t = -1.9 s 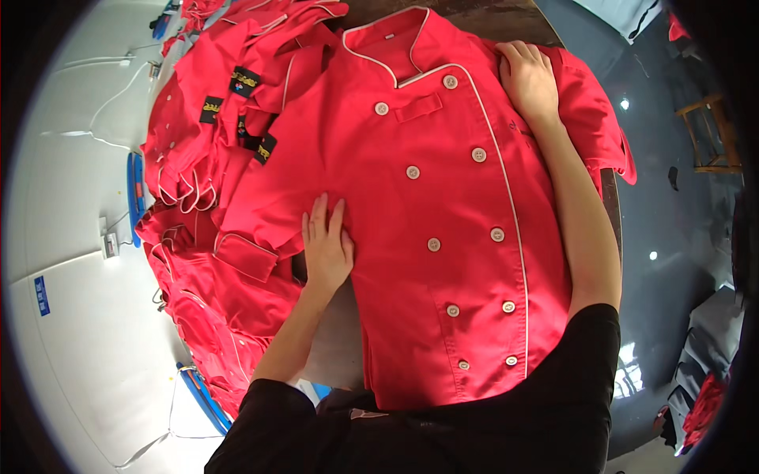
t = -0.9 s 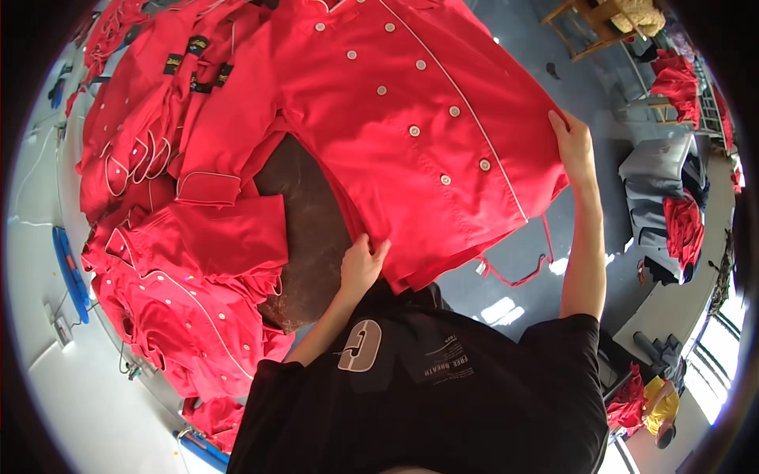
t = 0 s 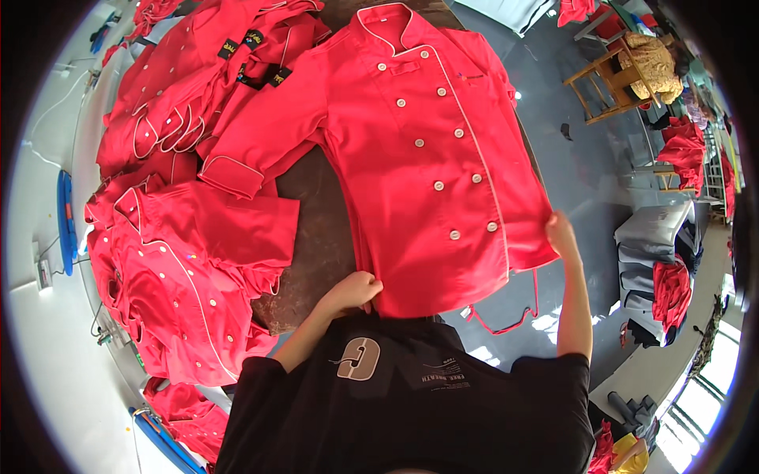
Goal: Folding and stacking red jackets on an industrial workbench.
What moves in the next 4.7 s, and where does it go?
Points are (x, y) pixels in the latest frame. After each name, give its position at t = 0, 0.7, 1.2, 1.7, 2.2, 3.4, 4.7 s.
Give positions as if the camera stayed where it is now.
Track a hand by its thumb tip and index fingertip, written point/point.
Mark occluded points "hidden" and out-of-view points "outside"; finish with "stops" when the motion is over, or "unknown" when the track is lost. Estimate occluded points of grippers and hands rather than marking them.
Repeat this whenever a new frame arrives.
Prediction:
red chef jacket with white piping: (425, 166) (336, 169) stops
red chef jacket with white piping: (184, 270) (184, 270) (184, 270) (184, 270) (184, 270) (184, 302) (173, 352)
left hand: (380, 283)/(374, 297) (318, 301)/(317, 301) (315, 302)/(316, 301) (307, 279)/(311, 278) (192, 317)/(195, 312) (152, 271)/(150, 265) (164, 355)/(156, 353)
right hand: (550, 213)/(553, 213) (478, 110)/(484, 101) (465, 101)/(468, 102) (603, 199)/(606, 190) (555, 130)/(557, 121) (157, 257)/(154, 251) (153, 334)/(164, 331)

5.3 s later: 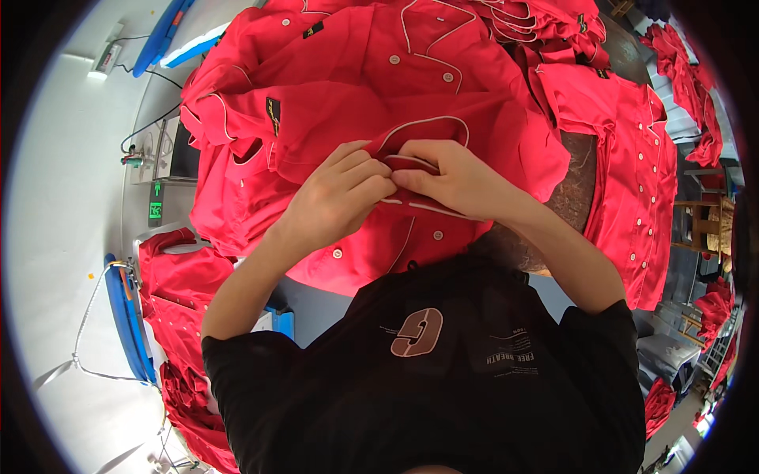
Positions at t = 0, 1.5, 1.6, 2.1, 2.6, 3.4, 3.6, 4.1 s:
red chef jacket with white piping: (379, 207) (385, 212) (389, 217) (406, 155) (412, 152) (414, 146) (418, 146) (410, 142)
left hand: (383, 196)/(385, 189) (383, 205)/(405, 182) (378, 198)/(400, 177) (386, 57)/(411, 28) (451, 164)/(445, 130) (441, 130)/(440, 124) (447, 129)/(445, 122) (441, 126)/(439, 119)
right hand: (398, 178)/(400, 178) (440, 221)/(431, 192) (452, 215)/(441, 181) (508, 90)/(509, 71) (485, 161)/(490, 156) (478, 172)/(508, 161) (476, 154)/(499, 149) (459, 124)/(462, 131)

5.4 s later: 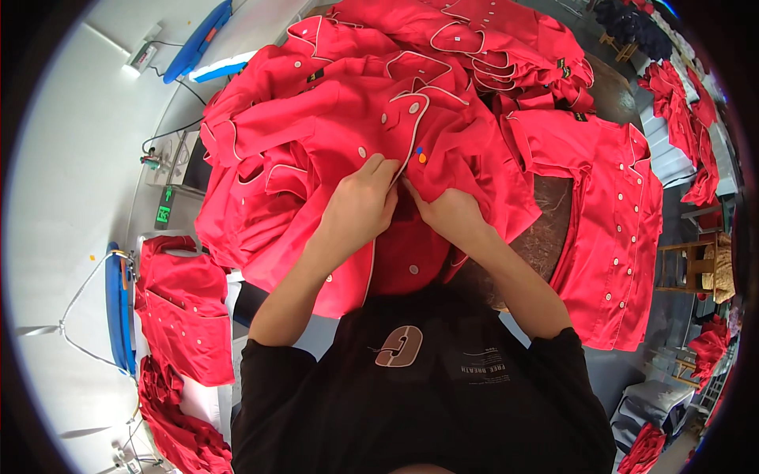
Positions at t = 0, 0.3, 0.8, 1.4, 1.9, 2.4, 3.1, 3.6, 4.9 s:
red chef jacket with white piping: (385, 178) (391, 181) (391, 186) (385, 175) (396, 173) (389, 173) (389, 157) (398, 183) (384, 191)
left hand: (394, 183)/(397, 170) (404, 190)/(405, 178) (395, 191)/(398, 186) (391, 177)/(399, 168) (403, 166)/(402, 156) (403, 171)/(406, 156) (376, 169)/(376, 166) (394, 180)/(392, 174) (396, 217)/(403, 202)
right hand: (413, 193)/(401, 177) (409, 195)/(413, 189) (404, 173)/(409, 184) (407, 168)/(409, 177) (420, 163)/(420, 161) (422, 160)/(422, 157) (443, 60)/(436, 69) (439, 184)/(443, 178) (411, 219)/(426, 219)

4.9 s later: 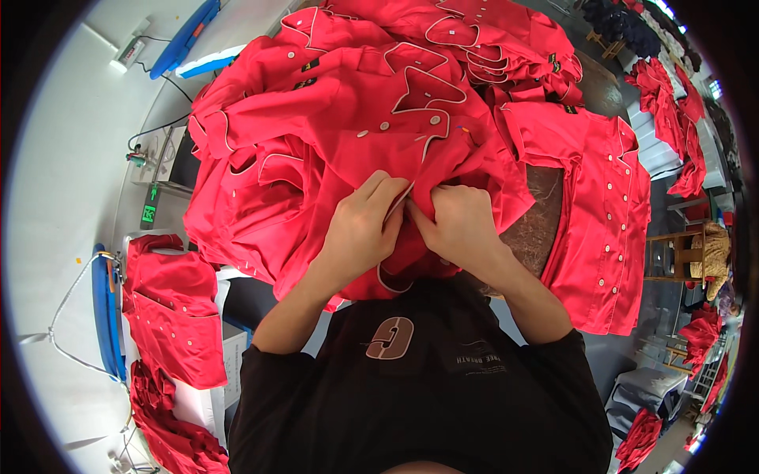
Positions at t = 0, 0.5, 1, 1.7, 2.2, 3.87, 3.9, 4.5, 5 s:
red chef jacket with white piping: (385, 178) (388, 171) (389, 174) (388, 191) (380, 183) (368, 182) (368, 182) (372, 166) (374, 199)
left hand: (398, 203)/(406, 188) (397, 207)/(406, 184) (401, 206)/(406, 187) (400, 209)/(408, 194) (394, 189)/(395, 178) (358, 160)/(365, 139) (350, 151)/(354, 131) (293, 210)/(301, 192) (357, 243)/(356, 239)
right hand: (413, 206)/(427, 205) (406, 204)/(424, 203) (409, 207)/(431, 215) (417, 215)/(422, 212) (411, 200)/(414, 198) (389, 185)/(386, 179) (388, 195)/(386, 186) (434, 162)/(425, 161) (392, 258)/(393, 247)

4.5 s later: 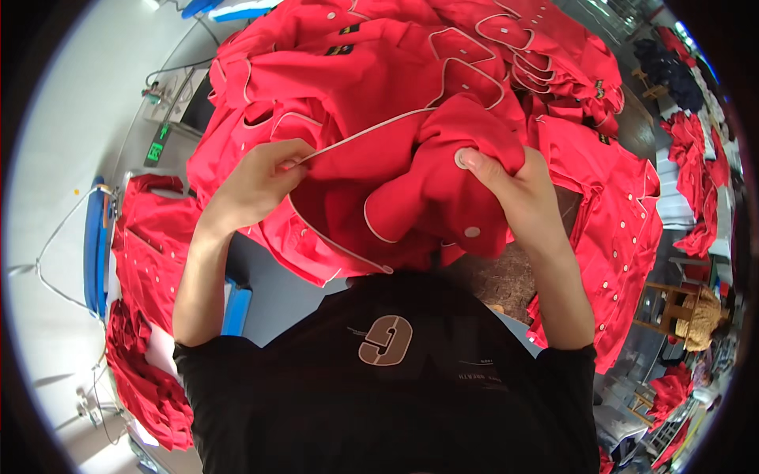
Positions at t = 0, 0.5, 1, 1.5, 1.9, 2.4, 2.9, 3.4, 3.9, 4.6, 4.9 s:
red chef jacket with white piping: (391, 148) (386, 183) (392, 187) (386, 178) (383, 172) (382, 173) (390, 167) (396, 167) (393, 169) stops
left hand: (298, 178)/(310, 159) (359, 226)/(359, 221) (373, 245)/(385, 227) (378, 229)/(382, 217) (372, 230)/(375, 218) (396, 233)/(400, 225) (403, 220)/(406, 212) (406, 218)/(409, 210) (411, 225)/(411, 219) (414, 222)/(417, 215) (415, 222)/(418, 213)
right hand: (460, 160)/(451, 156) (393, 250)/(396, 238) (399, 258)/(401, 248) (398, 252)/(397, 242) (398, 248)/(399, 238) (401, 252)/(417, 254) (407, 239)/(424, 244) (414, 231)/(431, 235) (419, 238)/(431, 239) (419, 243)/(439, 249) (424, 238)/(436, 239)

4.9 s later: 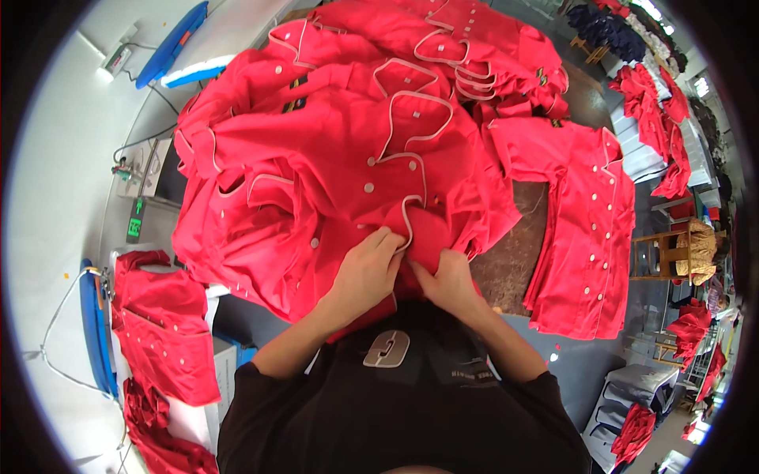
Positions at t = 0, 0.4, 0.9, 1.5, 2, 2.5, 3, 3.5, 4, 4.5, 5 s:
red chef jacket with white piping: (370, 213) (368, 216) (366, 218) (365, 211) (354, 200) (364, 198) (357, 202) (347, 208) (359, 209) stops
left hand: (401, 254)/(401, 245) (400, 263)/(403, 247) (398, 278)/(401, 257) (383, 265)/(387, 254) (364, 210)/(362, 192) (323, 232)/(328, 207) (293, 206)/(291, 191) (291, 229)/(293, 220) (338, 227)/(334, 220) (355, 229)/(353, 214) (353, 248)/(355, 228)
right hand: (411, 265)/(422, 263) (413, 264)/(414, 258) (407, 270)/(412, 262) (391, 247)/(406, 264) (385, 204)/(380, 221) (403, 111)/(420, 134) (414, 223)/(418, 204) (425, 215)/(415, 210) (402, 267)/(402, 253) (376, 251)/(372, 236) (376, 249)/(373, 234)

